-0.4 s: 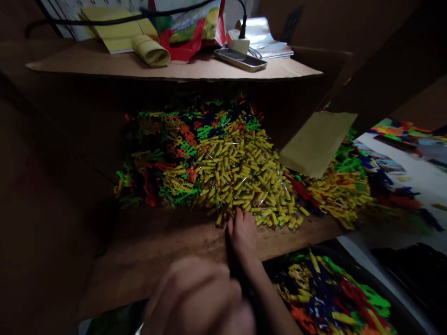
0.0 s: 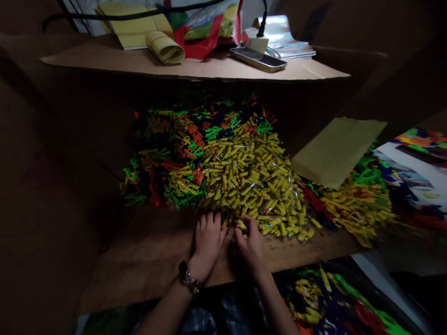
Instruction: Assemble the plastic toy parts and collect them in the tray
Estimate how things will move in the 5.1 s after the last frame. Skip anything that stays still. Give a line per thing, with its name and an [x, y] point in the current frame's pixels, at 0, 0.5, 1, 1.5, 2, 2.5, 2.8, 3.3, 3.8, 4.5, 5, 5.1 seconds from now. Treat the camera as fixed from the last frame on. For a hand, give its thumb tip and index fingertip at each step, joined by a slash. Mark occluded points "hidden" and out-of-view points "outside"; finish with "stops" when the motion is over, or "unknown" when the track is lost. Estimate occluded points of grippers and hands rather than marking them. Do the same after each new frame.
bunch of yellow plastic tubes: [241, 225] [228, 224] [221, 233] [216, 243] [227, 255] [237, 256] [245, 249] [266, 243] [251, 251] [249, 259] [247, 251] [241, 252]
left hand: [222, 227]/[220, 216] [215, 228]/[218, 218] [205, 230]/[208, 221] [214, 246]/[220, 239] [219, 231]/[222, 224] [226, 234]/[231, 232] [234, 233]/[241, 228] [244, 239]/[249, 235] [231, 232]/[235, 225] [243, 227]/[247, 223] [224, 250]/[235, 237] [221, 251]/[232, 238]
right hand: [238, 226]/[237, 216] [228, 225]/[227, 222] [227, 242]/[221, 230] [219, 247]/[216, 235] [234, 260]/[228, 243] [243, 249]/[234, 238] [246, 250]/[247, 231] [255, 237]/[263, 227] [243, 249]/[251, 231] [246, 259]/[256, 240] [234, 247]/[244, 233] [230, 250]/[241, 232]

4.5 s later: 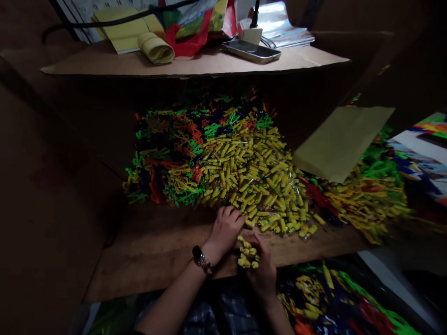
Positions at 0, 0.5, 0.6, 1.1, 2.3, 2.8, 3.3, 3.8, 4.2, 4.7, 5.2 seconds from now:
bunch of yellow plastic tubes: [247, 254] [243, 246] [238, 246] [228, 247] [230, 262] [230, 247] [220, 243] [232, 236] [232, 235] [246, 239] [237, 241]
yellow plastic figure: hidden hidden hidden hidden hidden [172, 224] [172, 231] [183, 236] [190, 245] [201, 255] [201, 255]
left hand: [241, 223]/[245, 218] [222, 245]/[232, 233] [218, 246]/[230, 233] [213, 247]/[224, 232] [185, 199]/[189, 179] [173, 226]/[177, 214] [183, 229]/[185, 223] [199, 239]/[200, 230] [202, 250]/[207, 241] [192, 224]/[196, 216] [168, 223]/[177, 210]
right hand: [244, 254]/[254, 236] [231, 242]/[241, 228] [227, 245]/[239, 227] [225, 251]/[236, 220] [224, 259]/[228, 243] [215, 250]/[225, 236] [203, 247]/[212, 234] [216, 233]/[227, 226] [216, 238]/[227, 229] [230, 240]/[239, 231] [221, 246]/[230, 230]

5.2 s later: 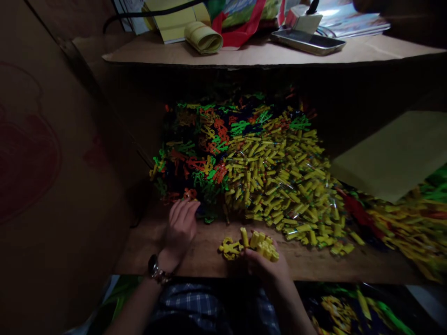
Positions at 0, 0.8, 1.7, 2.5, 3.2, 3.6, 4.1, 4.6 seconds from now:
bunch of yellow plastic tubes: [263, 245] [264, 255] [269, 248] [259, 245] [259, 253] [278, 252] [253, 249] [258, 249]
dark blue plastic figure: hidden [222, 235] [237, 234] stops
yellow plastic figure: hidden [200, 220] [200, 222] [219, 231] [220, 245] [226, 246] stops
green plastic figure: hidden hidden hidden hidden [207, 220] [210, 212] [218, 219] [223, 227]
left hand: [192, 214]/[201, 203] [227, 239]/[228, 229] [218, 236]/[219, 225] [222, 238]/[223, 226] [223, 250]/[229, 242] [209, 220]/[212, 213] [218, 221]/[208, 209] [225, 229]/[222, 222]
right hand: [246, 247]/[254, 232] [249, 254]/[254, 239] [260, 252]/[262, 237] [244, 244]/[250, 233] [251, 253]/[250, 243] [264, 251]/[267, 237] [235, 246]/[242, 241] [240, 244]/[248, 241]

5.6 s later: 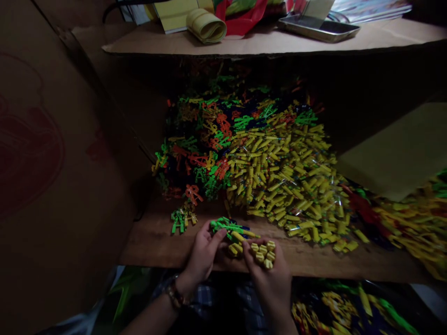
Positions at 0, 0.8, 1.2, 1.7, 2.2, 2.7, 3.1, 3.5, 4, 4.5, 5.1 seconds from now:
bunch of yellow plastic tubes: [263, 254] [273, 244] [241, 236] [263, 235] [248, 240] [251, 243] [251, 244] [273, 241] [246, 249] [247, 257] [251, 253]
green plastic figure: [226, 228] [207, 238] stops
yellow plastic figure: [189, 215] [189, 215] [189, 215] [187, 211] [206, 218] [213, 227] [209, 233] [206, 217] stops
green plastic figure: [178, 221] [178, 221] [178, 221] [178, 221] [178, 221] [178, 221] [178, 221] [180, 223] [202, 224] [209, 227] [214, 232]
left hand: [227, 229]/[224, 225] [187, 220]/[190, 210] [183, 215]/[183, 204] [190, 211]/[187, 200] [213, 220]/[206, 211] [218, 229]/[219, 220] [215, 234]/[217, 223] [179, 228]/[179, 212] [205, 218]/[198, 214] [213, 225]/[208, 219] [217, 226]/[210, 221]
right hand: [245, 242]/[254, 244] [256, 240]/[263, 230] [239, 240]/[234, 228] [247, 232]/[253, 225] [230, 238]/[238, 230] [233, 241]/[239, 236] [235, 243]/[238, 247] [259, 238]/[261, 233] [227, 247]/[231, 243] [232, 249]/[233, 242] [238, 248]/[237, 244]

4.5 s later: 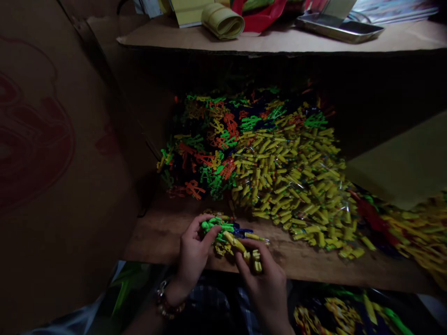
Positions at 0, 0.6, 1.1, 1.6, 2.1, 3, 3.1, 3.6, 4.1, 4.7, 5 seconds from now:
bunch of yellow plastic tubes: [254, 259] [256, 255] [249, 265] [263, 260] [274, 250] [255, 221] [258, 223] [261, 227] [258, 236] [275, 235] [264, 237]
green plastic figure: [217, 227] [220, 232] [227, 232] [223, 235] [217, 230] stops
green plastic figure: hidden hidden hidden hidden hidden hidden hidden [218, 198] [226, 215] [234, 218] [234, 218]
orange plastic figure: [195, 190] [195, 190] [195, 190] [195, 190] [195, 190] [195, 190] [195, 190] [195, 190] [195, 190] [200, 195] [205, 198]
left hand: [219, 225]/[214, 218] [223, 226]/[215, 220] [230, 232]/[225, 226] [226, 227]/[219, 223] [218, 206]/[215, 201] [219, 202]/[222, 197] [216, 199]/[220, 190] [216, 203]/[219, 197] [228, 221]/[230, 211] [201, 201]/[198, 195] [203, 203]/[203, 197]
right hand: [239, 250]/[239, 243] [244, 249]/[242, 245] [242, 257]/[237, 247] [244, 251]/[245, 249] [262, 242]/[264, 241] [241, 217]/[249, 215] [247, 219]/[253, 216] [244, 223]/[248, 219] [245, 234]/[247, 227] [258, 231]/[261, 229] [251, 232]/[256, 225]

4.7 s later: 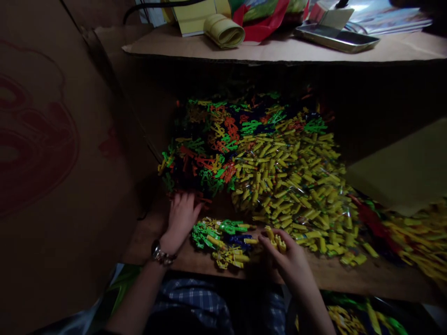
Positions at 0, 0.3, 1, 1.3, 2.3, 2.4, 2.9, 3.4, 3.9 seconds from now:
bunch of yellow plastic tubes: [275, 240] [264, 242] [255, 243] [256, 237] [259, 236] [256, 236] [248, 237] [252, 239] [271, 241]
orange plastic figure: [200, 198] [205, 201] [226, 229] [231, 239] stops
dark blue plastic figure: hidden hidden hidden [204, 205] [213, 213] [223, 220] [228, 224] [224, 227] [225, 240]
left hand: [201, 205]/[199, 198] [203, 207]/[204, 200] [225, 236]/[232, 228] [212, 216]/[214, 210] [219, 217]/[216, 207] [225, 225]/[222, 212] [230, 230]/[232, 219] [230, 236]/[233, 227] [180, 200]/[177, 199]
right hand: [258, 236]/[260, 234] [251, 236]/[256, 229] [241, 235]/[244, 233] [245, 235]/[246, 231] [254, 241]/[251, 218] [247, 236]/[244, 220] [244, 235]/[238, 228] [244, 237]/[239, 233] [257, 236]/[260, 227]

